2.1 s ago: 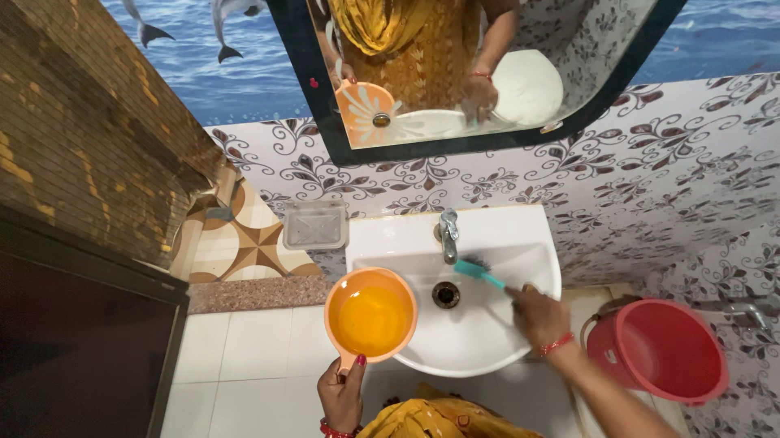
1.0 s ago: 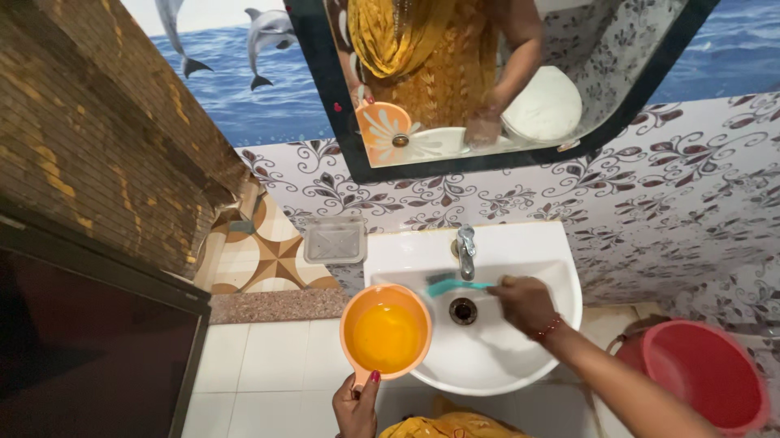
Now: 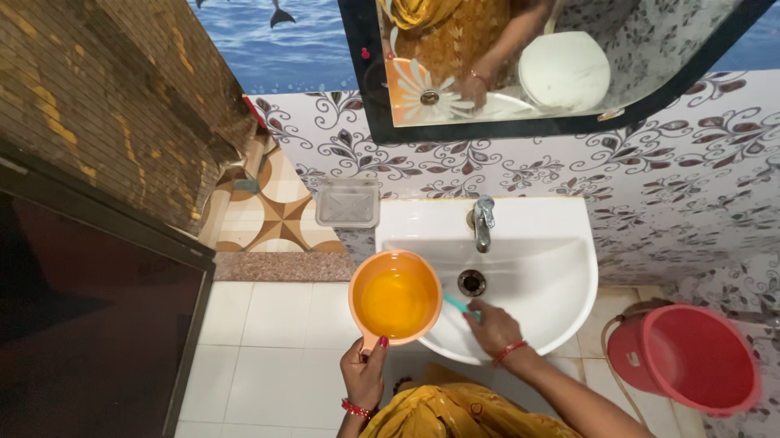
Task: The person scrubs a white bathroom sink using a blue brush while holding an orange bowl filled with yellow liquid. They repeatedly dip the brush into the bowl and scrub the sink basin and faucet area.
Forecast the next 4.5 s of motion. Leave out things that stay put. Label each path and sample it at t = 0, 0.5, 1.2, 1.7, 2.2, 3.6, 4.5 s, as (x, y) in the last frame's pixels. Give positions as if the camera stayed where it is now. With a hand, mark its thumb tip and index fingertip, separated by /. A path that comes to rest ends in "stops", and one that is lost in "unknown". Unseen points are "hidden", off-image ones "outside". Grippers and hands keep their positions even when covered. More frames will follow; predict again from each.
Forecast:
orange plastic bowl with handle: (395, 298) (395, 300) (383, 315) (405, 308) stops
turquoise scrub brush: (453, 302) (465, 296) (457, 320) (485, 325) (541, 301) (560, 326) (528, 332)
left hand: (383, 342)/(386, 343) (383, 342)/(387, 343) (362, 354)/(368, 351) (385, 346)/(390, 341) (387, 351)/(389, 344) stops
right hand: (466, 315)/(470, 311) (483, 316)/(486, 314) (478, 339)/(482, 335) (506, 340)/(511, 341) (562, 316)/(560, 308) (605, 340)/(594, 328) (560, 364)/(548, 351)

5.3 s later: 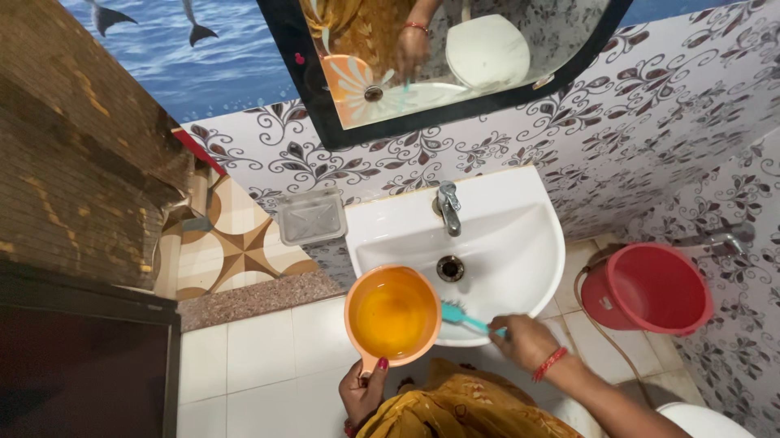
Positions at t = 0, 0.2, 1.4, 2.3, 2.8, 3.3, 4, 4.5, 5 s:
orange plastic bowl with handle: (392, 316) (391, 317) (392, 321) (391, 323) (387, 324) (381, 320) (377, 318) stops
turquoise scrub brush: (469, 321) (509, 270) (523, 247) (512, 249) (514, 247) (537, 232) (518, 261) (542, 231) (533, 242)
left hand: (383, 360)/(385, 356) (380, 361)/(382, 358) (381, 368)/(381, 360) (384, 370)/(385, 365) (378, 369)/(376, 360) (372, 365)/(371, 356) (366, 365)/(365, 357) stops
right hand: (497, 334)/(495, 325) (518, 298)/(524, 296) (548, 260)/(538, 255) (537, 259)/(527, 253) (542, 263)/(531, 255) (572, 262)/(562, 247) (549, 280)/(537, 269) (578, 259)/(571, 255) (562, 271)/(563, 265)

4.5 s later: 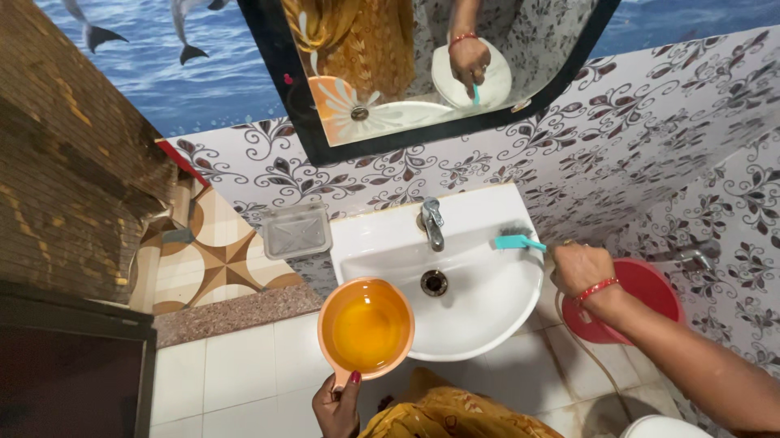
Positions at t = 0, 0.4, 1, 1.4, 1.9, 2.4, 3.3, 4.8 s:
turquoise scrub brush: (528, 243) (520, 254) (499, 301) (499, 287) (488, 311) (512, 286) (509, 288) (425, 310)
right hand: (562, 271)/(555, 266) (547, 282)/(547, 276) (523, 295)/(521, 290) (519, 296)/(515, 292) (519, 312)/(515, 304) (534, 294)/(532, 287) (532, 299)/(531, 288) (441, 322)/(443, 314)

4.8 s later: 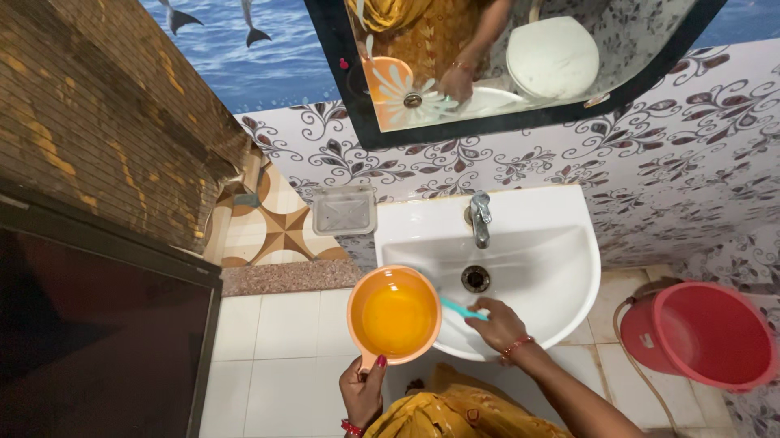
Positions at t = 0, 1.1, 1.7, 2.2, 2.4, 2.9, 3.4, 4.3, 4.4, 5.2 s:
turquoise scrub brush: (456, 307) (460, 309) (457, 324) (458, 320) (458, 292) (474, 292) (480, 299) (476, 294) (476, 317) (460, 293)
right hand: (471, 322)/(475, 314) (477, 326)/(482, 317) (469, 334)/(474, 323) (474, 329)/(475, 319) (482, 315)/(483, 309) (493, 314)/(497, 309) (497, 320)/(503, 314) (493, 315)/(498, 310) (495, 333)/(499, 327) (477, 314)/(485, 307)

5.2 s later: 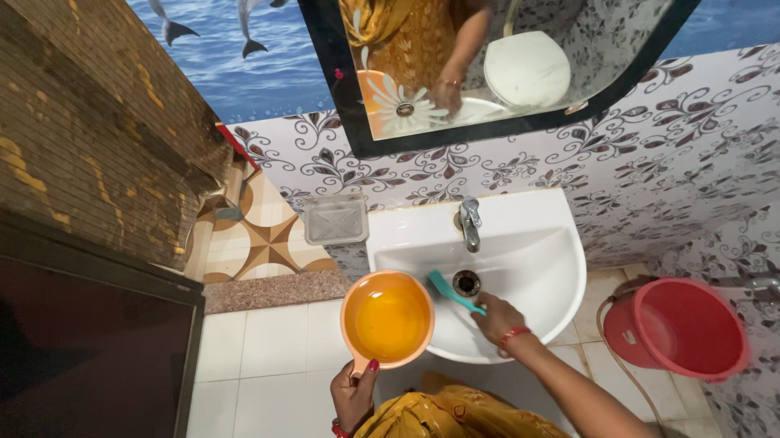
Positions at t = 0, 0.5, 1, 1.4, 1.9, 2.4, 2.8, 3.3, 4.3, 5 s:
turquoise scrub brush: (453, 296) (456, 306) (456, 317) (442, 303) (459, 312) (473, 326) (486, 320) (490, 331) (488, 328) (516, 303)
right hand: (471, 316)/(478, 309) (470, 322)/(476, 313) (478, 333)/(485, 324) (462, 323)/(469, 314) (475, 330)/(481, 324) (490, 349)/(492, 341) (503, 346)/(503, 338) (512, 350)/(511, 342) (517, 342)/(512, 339) (546, 315)/(542, 314)

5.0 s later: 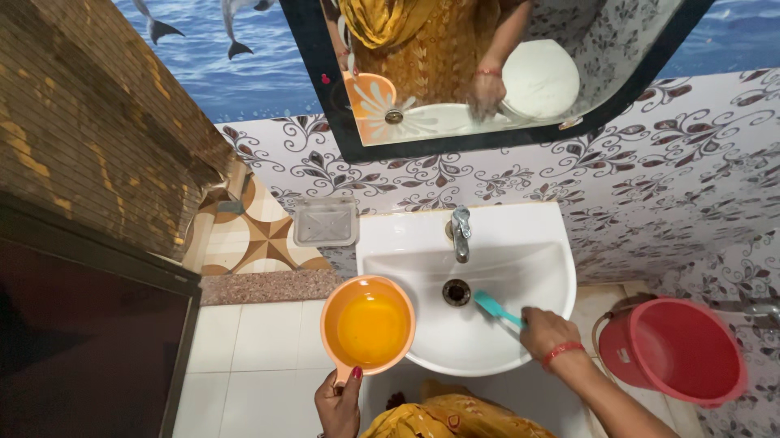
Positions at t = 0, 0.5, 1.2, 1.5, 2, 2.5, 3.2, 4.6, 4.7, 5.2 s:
turquoise scrub brush: (501, 313) (511, 296) (458, 285) (484, 285) (475, 283) (467, 285) (516, 286) (515, 293) (509, 311) (500, 320)
right hand: (530, 326)/(527, 325) (537, 313)/(528, 301) (491, 304)/(481, 294) (513, 301)/(504, 293) (505, 299)/(497, 290) (498, 301)/(485, 293) (544, 312)/(538, 301) (531, 319)/(534, 321) (525, 333)/(529, 330) (524, 339)/(524, 332)

